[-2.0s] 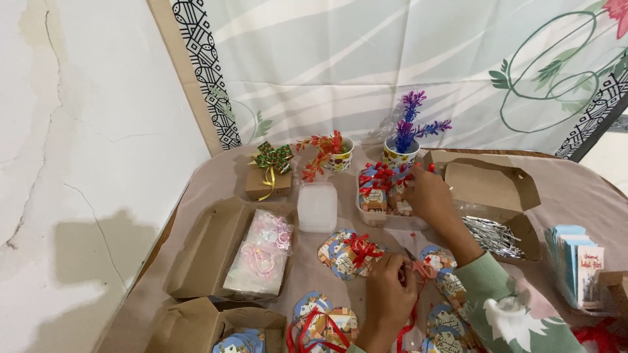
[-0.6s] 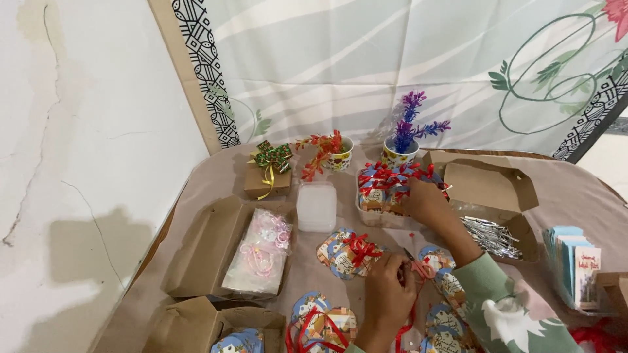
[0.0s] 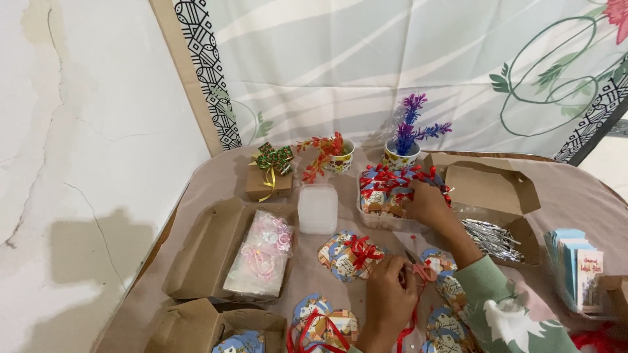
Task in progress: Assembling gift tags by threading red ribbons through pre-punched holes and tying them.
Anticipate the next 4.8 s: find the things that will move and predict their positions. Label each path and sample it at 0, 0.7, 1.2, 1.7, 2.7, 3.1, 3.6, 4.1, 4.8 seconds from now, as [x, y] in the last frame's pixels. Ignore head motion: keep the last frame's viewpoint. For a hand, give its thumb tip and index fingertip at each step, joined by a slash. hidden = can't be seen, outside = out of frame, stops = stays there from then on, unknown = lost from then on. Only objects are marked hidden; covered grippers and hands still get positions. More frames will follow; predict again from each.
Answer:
blue and brown gift tag: hidden hidden hidden [446, 330] [446, 338] [441, 337] [432, 338] [410, 323] [387, 325]
left hand: [410, 268]/[410, 269] [410, 268]/[411, 268] [410, 269]/[411, 269] [412, 264]/[415, 264] [420, 346]/[431, 333] outside/[433, 322] [427, 321]/[438, 313] [402, 296]/[402, 298] [381, 300]/[372, 292]
right hand: [402, 203]/[406, 198] [416, 195]/[410, 182] [413, 183]/[413, 168] [493, 240]/[491, 242] [498, 219]/[493, 222] [493, 212]/[483, 217] [485, 239]/[474, 240] [475, 234]/[468, 238] [469, 240]/[469, 240]

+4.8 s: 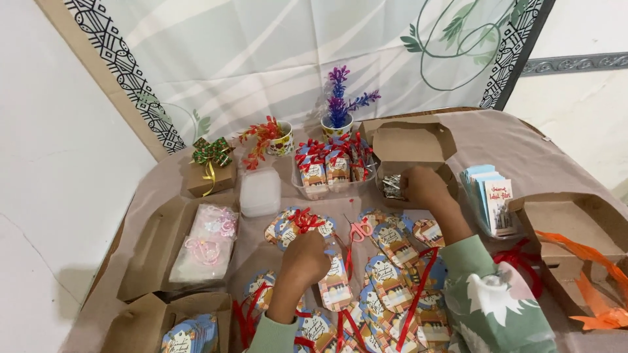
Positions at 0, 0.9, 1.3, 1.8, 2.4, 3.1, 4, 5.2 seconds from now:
silver twist tie: hidden hidden hidden [404, 181] [400, 161] [407, 129] [327, 194] [325, 195]
small red ribbon bow: hidden hidden hidden hidden hidden [302, 219] [303, 214] [318, 206]
left hand: [325, 260]/[320, 256] [327, 260]/[325, 255] [325, 259]/[324, 255] [328, 259]/[326, 256] [332, 264]/[326, 256] [296, 233]/[297, 227] [307, 232]/[308, 231] [321, 213]/[314, 202]
right hand: [404, 192]/[405, 192] [408, 166]/[405, 163] [406, 194]/[410, 194] [409, 185]/[411, 182] [410, 171]/[407, 170] [408, 146]/[403, 135] [341, 200]/[338, 200] [325, 205]/[325, 205]

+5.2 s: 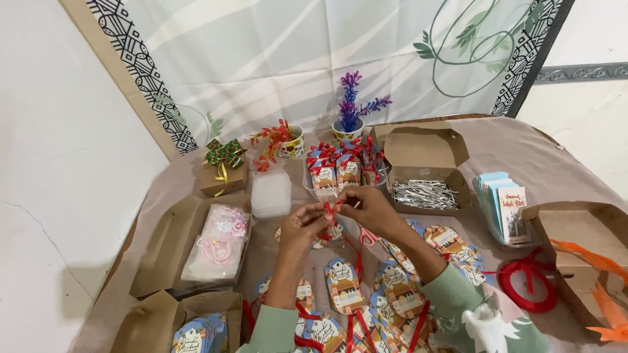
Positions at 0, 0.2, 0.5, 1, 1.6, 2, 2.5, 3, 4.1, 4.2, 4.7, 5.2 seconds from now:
silver twist tie: [336, 199] [335, 202] [337, 198] [337, 202] [338, 201] [339, 202] [334, 202] [330, 200] [324, 203] stops
left hand: [332, 216]/[324, 205] [340, 223]/[331, 207] [331, 215]/[322, 203] [330, 213]/[324, 203] [339, 223]/[328, 204] [334, 215]/[330, 201] [335, 216]/[331, 202] [320, 207]/[318, 200] [323, 204]/[316, 201] [322, 204]/[315, 201] [331, 210]/[323, 204] [330, 211]/[323, 205]
right hand: [336, 209]/[336, 209] [335, 215]/[336, 213] [338, 212]/[338, 212] [340, 214]/[343, 216] [344, 214]/[345, 215] [347, 209]/[347, 211] [340, 210]/[331, 212] [343, 212]/[338, 196] [327, 218]/[330, 199] [326, 218]/[330, 199] [333, 212]/[332, 208] [330, 220]/[325, 199]

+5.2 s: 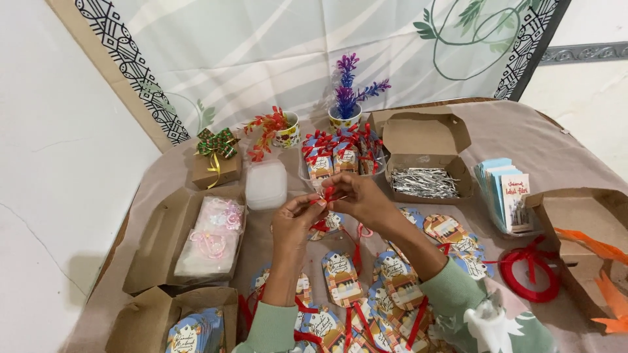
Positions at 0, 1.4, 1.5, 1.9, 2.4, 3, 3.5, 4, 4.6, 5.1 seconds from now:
silver twist tie: [322, 197] [321, 198] [321, 198] [319, 193] [316, 191] [318, 191] [319, 196] [316, 199] [320, 197] [307, 196]
left hand: [327, 202]/[320, 195] [324, 203]/[322, 192] [324, 203]/[322, 193] [325, 204]/[325, 197] [321, 205]/[323, 198] [320, 207]/[320, 198] [314, 194]/[314, 193] [310, 194]/[311, 190] [321, 197]/[311, 184] [316, 199]/[306, 191]

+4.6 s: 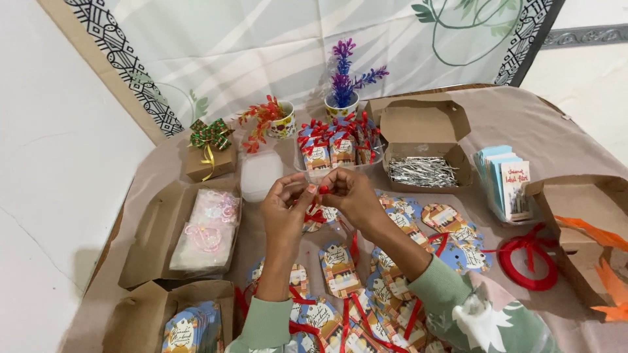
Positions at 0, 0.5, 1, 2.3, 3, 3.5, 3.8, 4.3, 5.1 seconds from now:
blue and brown gift tag: [339, 270] [339, 270] [339, 270] [339, 270] [340, 273] [314, 199] [317, 196] stops
silver twist tie: [315, 189] [302, 188] [305, 189] [317, 187] [334, 177] [323, 184] [316, 187] [320, 183] [319, 182]
small red ribbon bow: [322, 189] [318, 190] [320, 191] [322, 190] [338, 183] [329, 183] [327, 185] [329, 183] [328, 179]
left hand: [316, 189]/[306, 176] [312, 191]/[301, 183] [313, 191]/[301, 183] [319, 191]/[312, 178] [341, 277]/[324, 235] [300, 196]/[299, 188] [308, 189]/[307, 182] [314, 189]/[311, 181] [314, 190]/[315, 182]
right hand: [312, 201]/[317, 190] [316, 199]/[317, 188] [316, 203]/[314, 190] [317, 197]/[315, 195] [336, 182]/[336, 182] [323, 189]/[324, 190] [316, 194]/[314, 195] [324, 189]/[323, 191] [318, 187]/[322, 180]

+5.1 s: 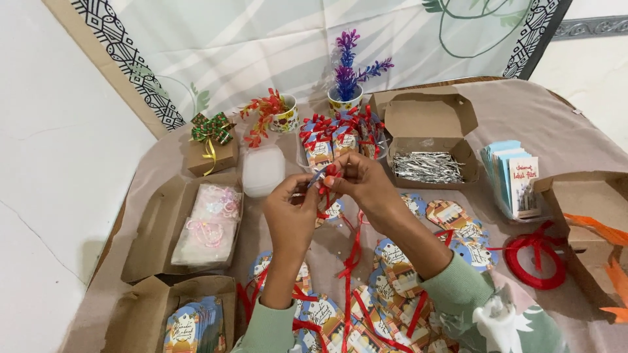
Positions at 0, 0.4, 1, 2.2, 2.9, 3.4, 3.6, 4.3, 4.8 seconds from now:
blue and brown gift tag: [323, 189] [322, 188] [326, 191] [326, 202] [327, 204] [325, 200] stops
right hand: [320, 182]/[325, 175] [316, 186]/[319, 175] [322, 177]/[324, 161] [322, 175]/[315, 162] [324, 177]/[317, 168] [326, 174]/[320, 170] [328, 176]/[322, 173] stops

